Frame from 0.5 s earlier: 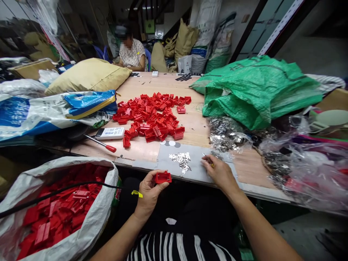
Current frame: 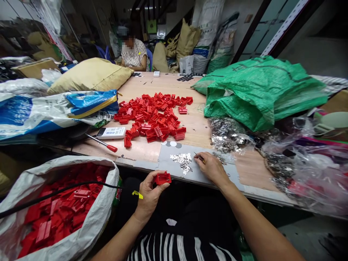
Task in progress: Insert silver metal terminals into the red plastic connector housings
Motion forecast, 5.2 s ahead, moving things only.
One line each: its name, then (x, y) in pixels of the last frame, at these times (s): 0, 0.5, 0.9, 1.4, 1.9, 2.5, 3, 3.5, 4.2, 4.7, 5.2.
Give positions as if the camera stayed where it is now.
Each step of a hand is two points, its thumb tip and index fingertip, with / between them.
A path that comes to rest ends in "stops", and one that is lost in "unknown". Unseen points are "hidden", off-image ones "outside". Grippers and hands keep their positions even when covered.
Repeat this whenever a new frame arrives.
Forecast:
red plastic connector housing: (163, 178) (163, 177) (161, 176) (162, 176) (162, 172) (163, 171) (164, 167) (163, 169) (163, 166) stops
small yellow-handled screwdriver: (200, 159) hidden hidden hidden (191, 164) (181, 173) (181, 173) (181, 172) (178, 170) (174, 172) hidden
small silver metal terminal: hidden hidden hidden (189, 161) (180, 166) hidden hidden hidden (171, 169) (170, 168) hidden
left hand: (168, 182)/(163, 172) (168, 181)/(164, 172) (167, 181)/(162, 172) (167, 180)/(162, 171) (165, 174)/(160, 161) (166, 175)/(164, 160) (168, 175)/(167, 159) (169, 175)/(165, 160) (168, 170)/(168, 158) (169, 170)/(171, 159) (169, 171)/(169, 161)
right hand: (197, 158)/(195, 158) (191, 161)/(190, 162) (193, 160)/(193, 161) (191, 160)/(193, 161) (183, 165)/(182, 166) (170, 177)/(172, 179) unknown

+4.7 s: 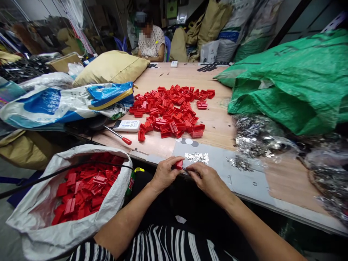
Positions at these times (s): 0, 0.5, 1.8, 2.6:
red plastic connector housing: (178, 165) (178, 165) (175, 173) (124, 163)
left hand: (183, 170)/(186, 158) (183, 171)/(183, 161) (170, 165)/(175, 167) (149, 173)/(160, 170)
right hand: (190, 171)/(185, 170) (189, 170)/(184, 169) (183, 176)/(174, 166) (128, 168)/(129, 165)

